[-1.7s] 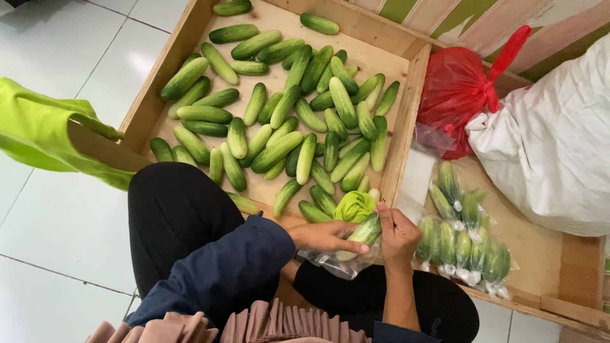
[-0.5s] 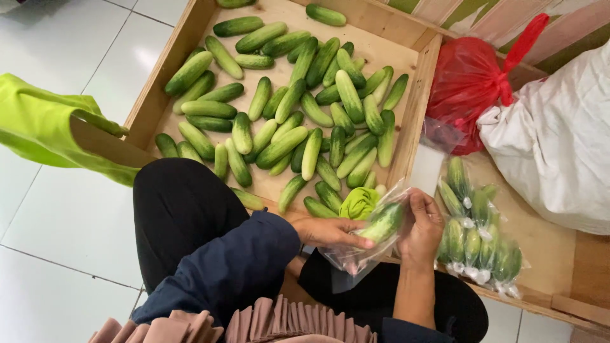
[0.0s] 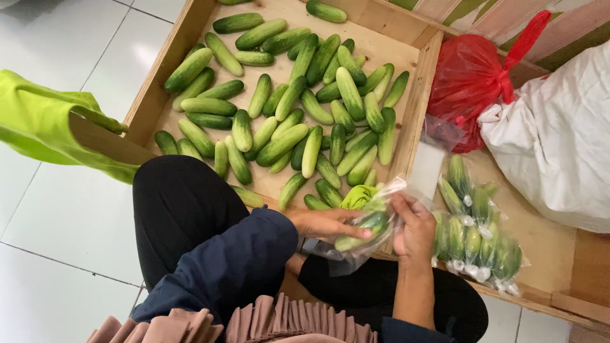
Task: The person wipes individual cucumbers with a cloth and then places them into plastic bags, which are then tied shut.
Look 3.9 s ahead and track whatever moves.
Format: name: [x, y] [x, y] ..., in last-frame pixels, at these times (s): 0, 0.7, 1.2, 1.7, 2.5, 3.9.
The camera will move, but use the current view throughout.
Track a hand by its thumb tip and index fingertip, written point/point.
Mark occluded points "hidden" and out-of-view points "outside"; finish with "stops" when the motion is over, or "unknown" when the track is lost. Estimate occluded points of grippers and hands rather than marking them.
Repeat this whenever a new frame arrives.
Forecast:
green cucumber with a dark end: [362, 232] [359, 225] [362, 229] [356, 229] [371, 214] [390, 203]
clear plastic bag: [367, 229] [372, 214] [367, 210] [364, 211] [382, 210] [400, 203]
left hand: [371, 234]/[374, 224] [364, 239]/[374, 220] [371, 237]/[379, 225] [377, 229]/[379, 217] [361, 211]/[368, 212] [361, 209]/[362, 204]
right hand: [399, 197]/[398, 197] [376, 204]/[382, 201] [389, 201]/[388, 189] [371, 205]/[376, 204] [391, 196]/[394, 197] [400, 197]/[419, 179]

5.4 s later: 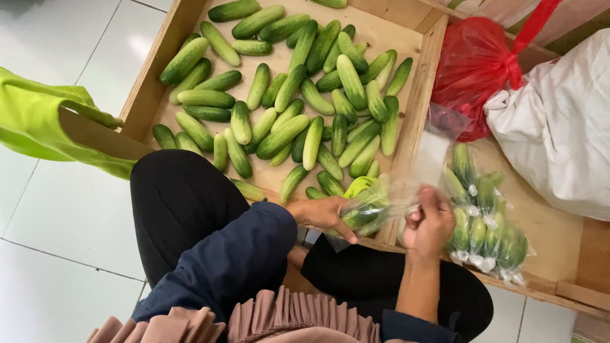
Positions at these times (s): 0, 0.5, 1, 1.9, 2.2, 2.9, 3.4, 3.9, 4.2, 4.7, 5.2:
green cucumber with a dark end: [363, 213] [347, 216] [346, 229] [347, 218] [347, 217] [342, 221] [343, 208] [343, 211] [338, 210] [331, 217] [314, 217]
clear plastic bag: [376, 208] [363, 205] [368, 216] [365, 205] [362, 201] [364, 209] [360, 199] [361, 192] [357, 185] [349, 205] [342, 209]
left hand: [355, 237]/[373, 214] [365, 226]/[366, 207] [363, 249]/[364, 227] [364, 226]/[363, 216] [370, 227]/[362, 217] [365, 230]/[366, 217] [368, 215]/[365, 203] [381, 207]/[377, 196] [371, 185]/[372, 189] [368, 196]/[370, 199] [364, 222]/[356, 224]
right hand: [427, 190]/[425, 191] [397, 192]/[399, 193] [390, 189]/[395, 192] [430, 188]/[432, 194] [378, 194]/[383, 196] [390, 186]/[395, 185] [423, 185]/[418, 175] [393, 173]/[393, 176] [386, 170]/[384, 173] [364, 179]/[365, 178] [393, 171]/[394, 176]

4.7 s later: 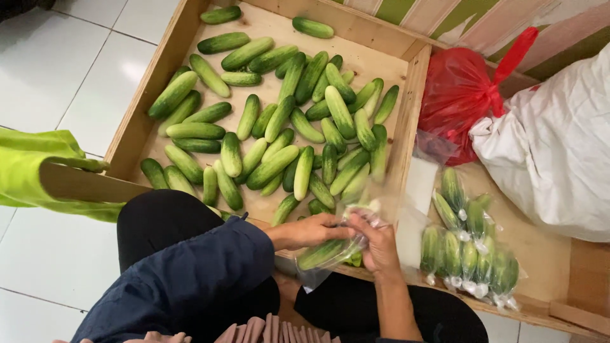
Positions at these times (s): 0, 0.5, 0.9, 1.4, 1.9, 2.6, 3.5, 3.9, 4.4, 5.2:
green cucumber with a dark end: [321, 253] [303, 258] [321, 260] [321, 249] [314, 263] [307, 258] [294, 248] [291, 237] [315, 244] [324, 245]
clear plastic bag: [338, 240] [331, 246] [339, 245] [338, 235] [334, 247] [333, 240] [300, 248] [309, 239] [325, 242] [327, 237]
left hand: [357, 233]/[360, 234] [353, 262]/[345, 262] [359, 232]/[352, 246] [350, 214]/[344, 228] [348, 245]/[341, 260] [344, 242]/[335, 249] [338, 239]/[330, 246] [343, 226]/[312, 247] [333, 243]/[326, 248] [339, 222]/[341, 217]
right hand: [353, 213]/[354, 212] [380, 206]/[382, 210] [399, 203]/[397, 205] [438, 206]/[420, 196] [369, 211]/[374, 222] [342, 226]/[340, 218] [338, 242]/[324, 219] [342, 252]/[336, 245] [353, 230]/[344, 244] [342, 228]/[338, 221]

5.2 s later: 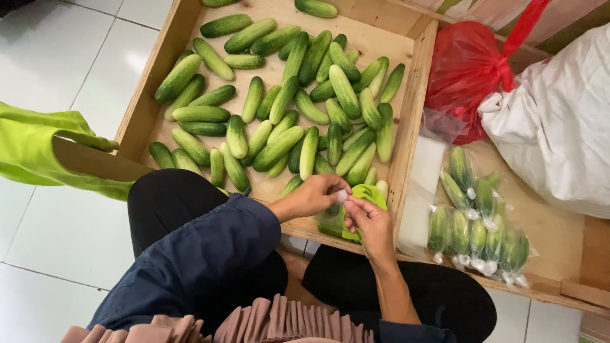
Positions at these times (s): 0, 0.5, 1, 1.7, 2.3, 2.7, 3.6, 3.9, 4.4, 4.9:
green cucumber with a dark end: [331, 221] [331, 224] [333, 225] [325, 221] [325, 222] [326, 221] [328, 222] [326, 220] [327, 220] [386, 215]
clear plastic bag: [334, 213] [333, 217] [335, 218] [328, 216] [329, 217] [331, 216] [333, 216] [331, 216] [334, 216] [392, 216]
left hand: [346, 198]/[348, 193] [346, 205]/[336, 198] [347, 201]/[340, 194] [339, 198]/[336, 198] [340, 198]/[340, 199] [339, 204]/[345, 202] [346, 207]/[349, 202] [344, 198]/[348, 187] [349, 199]/[351, 197] [378, 227]/[394, 205]
right hand: [348, 204]/[345, 198] [345, 206]/[342, 202] [347, 202]/[345, 201] [340, 206]/[347, 192] [342, 204]/[355, 183] [345, 202]/[348, 196] [353, 200]/[353, 196] [350, 200]/[354, 197] [351, 204]/[351, 197] [419, 225]/[424, 214]

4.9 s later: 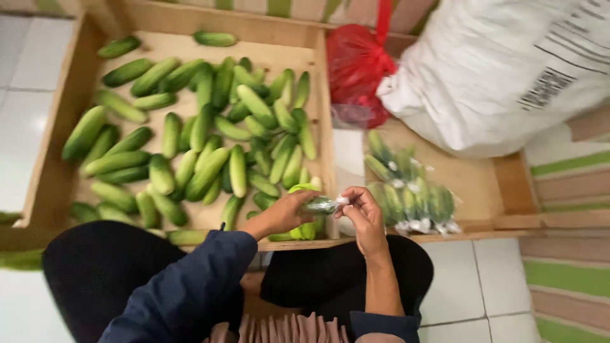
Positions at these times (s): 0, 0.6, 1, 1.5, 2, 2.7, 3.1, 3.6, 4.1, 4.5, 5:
green cucumber with a dark end: [316, 205] [416, 210] [425, 208] [425, 188] [415, 153] stops
clear plastic bag: [323, 205] [414, 214] [422, 210] [422, 190] [415, 156] stops
small lime green cloth: [305, 212] [305, 212] [305, 212] [305, 212] [305, 212] [316, 212] [341, 190] [327, 192] [324, 194] stops
left hand: [315, 219]/[324, 195] [403, 215]/[421, 196] [415, 216]/[423, 193] [410, 211]/[414, 192] [365, 193]/[373, 187] [256, 198]/[260, 194] [261, 196]/[266, 192] [273, 237]/[271, 238] [271, 236]/[268, 239] [279, 239]/[277, 238] [279, 239]/[279, 238]
right hand: [343, 205]/[344, 194] [428, 220]/[432, 208] [440, 201]/[447, 190] [421, 184]/[425, 170] [377, 179]/[381, 170] [315, 199]/[314, 192] [352, 181]/[345, 172] [335, 175]/[331, 171] [333, 176]/[328, 172] [332, 178]/[327, 174] [330, 181]/[327, 177]

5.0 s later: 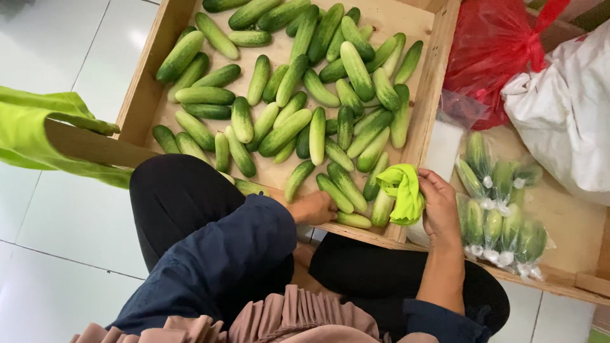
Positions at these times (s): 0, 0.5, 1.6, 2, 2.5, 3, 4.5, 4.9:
small lime green cloth: [401, 192] [401, 190] [367, 168] [395, 168] [392, 176] [371, 196] [365, 182] [348, 177]
light green cucumber: [335, 193] [338, 195] [349, 188] [377, 195] [374, 193] [359, 182] [349, 200] [344, 195]
left hand: [336, 216]/[335, 215] [347, 210]/[345, 209] [360, 201]/[362, 185] [370, 218]/[373, 194] [367, 211]/[373, 184] [357, 184]/[359, 181] [361, 194]/[365, 183] [356, 210]/[362, 193]
right hand: [418, 178]/[414, 172] [417, 177]/[413, 170] [349, 178]/[364, 173] [415, 156]/[417, 151] [404, 161]/[403, 160] [374, 182]/[373, 173] [371, 169]/[359, 169] [341, 185]/[337, 170]

